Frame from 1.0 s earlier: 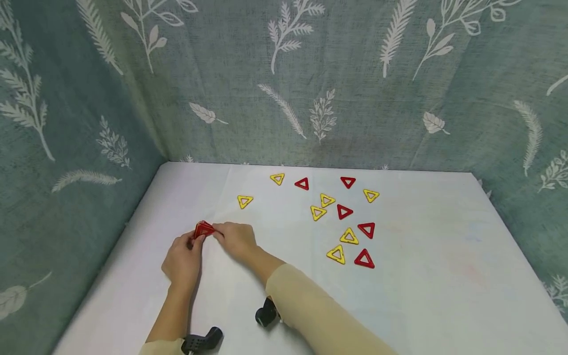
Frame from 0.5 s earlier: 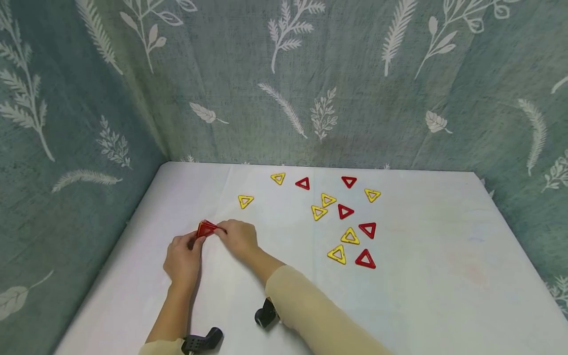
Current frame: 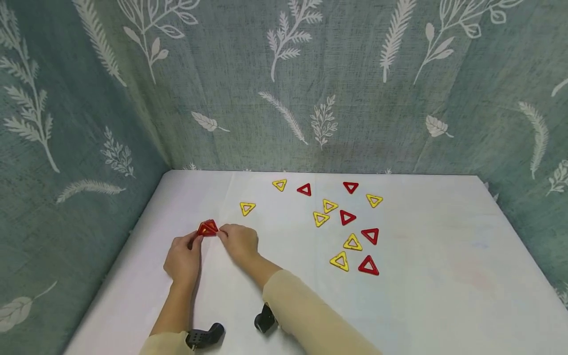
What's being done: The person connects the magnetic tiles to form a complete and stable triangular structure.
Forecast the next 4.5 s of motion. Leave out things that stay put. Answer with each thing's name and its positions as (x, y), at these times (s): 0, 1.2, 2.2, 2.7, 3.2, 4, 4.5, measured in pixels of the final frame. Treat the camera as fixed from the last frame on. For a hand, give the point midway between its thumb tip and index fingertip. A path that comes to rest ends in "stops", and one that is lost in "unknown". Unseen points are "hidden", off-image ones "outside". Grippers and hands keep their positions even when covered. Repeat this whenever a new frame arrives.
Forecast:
left hand: (192, 234) (189, 225) (192, 251) (201, 255) (205, 260) (233, 257) (255, 253)
right hand: (212, 233) (212, 224) (226, 243) (232, 255) (239, 261) (258, 260) (278, 252)

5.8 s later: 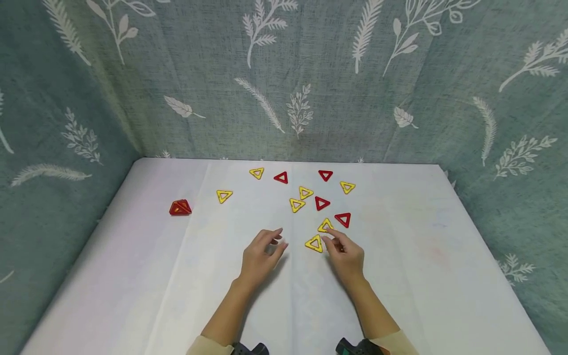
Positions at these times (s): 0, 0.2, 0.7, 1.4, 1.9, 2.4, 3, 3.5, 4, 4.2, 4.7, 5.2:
red triangle tile: (340, 247) (340, 247) (340, 247) (339, 245) (330, 245) (328, 243) (325, 243) (326, 243) (323, 240) stops
left hand: (277, 237) (285, 236) (301, 240) (301, 242) (301, 243) (301, 244) (303, 243) (312, 243) (309, 241) stops
right hand: (318, 234) (332, 230) (333, 237) (331, 245) (325, 244) (324, 244) (328, 229) (323, 224) (322, 227) (322, 229) (342, 218) (339, 220)

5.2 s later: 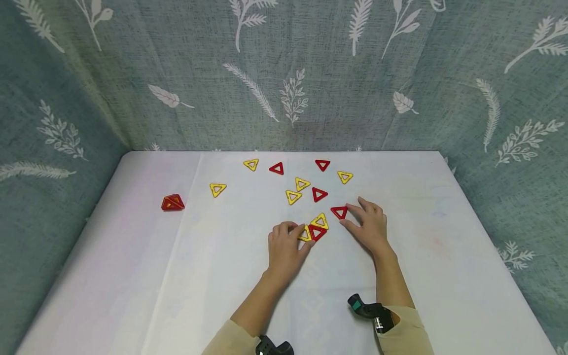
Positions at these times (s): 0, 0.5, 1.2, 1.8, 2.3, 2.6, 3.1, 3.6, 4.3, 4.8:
yellow triangle tile: (319, 222) (315, 219) (310, 215) stops
red triangle tile: (340, 212) (338, 216) (331, 223) (326, 226) (327, 228) (327, 228) (325, 227) (325, 226) (321, 224) (320, 223)
right hand: (336, 213) (335, 216) (328, 223) (321, 225) (323, 227) (324, 228) (324, 228) (324, 226) (317, 224) (314, 222)

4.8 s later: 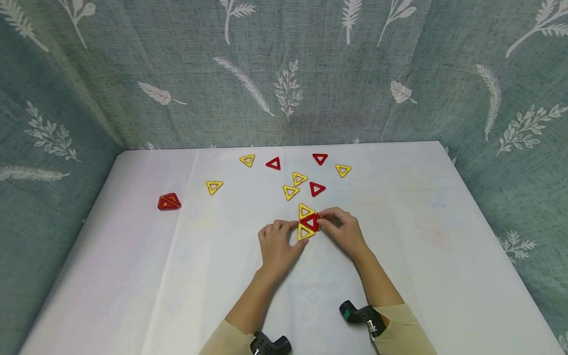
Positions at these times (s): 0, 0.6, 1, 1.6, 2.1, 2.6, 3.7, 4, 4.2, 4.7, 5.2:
yellow triangle tile: (305, 211) (306, 212) (305, 213) (306, 213) (306, 213) (307, 214) (316, 223) (318, 225) (317, 229) stops
right hand: (311, 218) (312, 217) (310, 222) (308, 224) (309, 223) (308, 223) (317, 218) (318, 223) (316, 227) stops

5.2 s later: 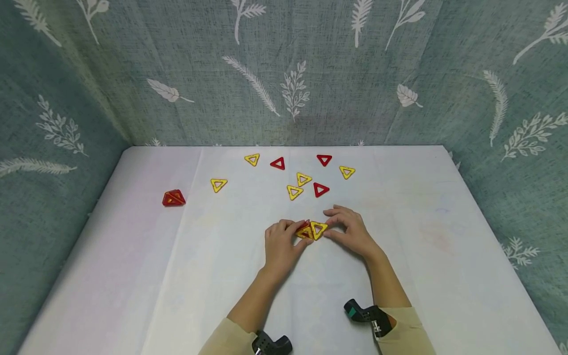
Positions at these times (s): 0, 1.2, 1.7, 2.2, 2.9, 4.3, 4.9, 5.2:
yellow triangle tile: (305, 233) (306, 233) (308, 232) (287, 231) (245, 230) (184, 242) (172, 237) (169, 235)
red triangle tile: (304, 226) (303, 227) (303, 227) (282, 227) (240, 227) (182, 234) (171, 228) (168, 227)
red triangle tile: hidden hidden hidden hidden hidden (189, 237) (178, 231) (175, 230)
left hand: (301, 229) (300, 229) (296, 231) (277, 230) (235, 229) (171, 241) (157, 236) (153, 233)
right hand: (318, 230) (306, 230) (302, 231) (282, 229) (241, 229) (188, 242) (177, 240) (174, 236)

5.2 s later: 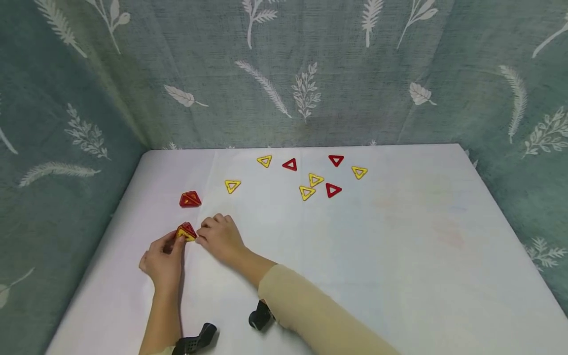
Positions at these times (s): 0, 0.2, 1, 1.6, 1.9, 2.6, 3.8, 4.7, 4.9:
left hand: (171, 233) (170, 232) (165, 230) (176, 235) (188, 235) (205, 230) (249, 225) (285, 223) (288, 218)
right hand: (190, 236) (188, 234) (204, 241) (215, 238) (224, 235) (239, 223) (273, 213) (319, 203) (325, 199)

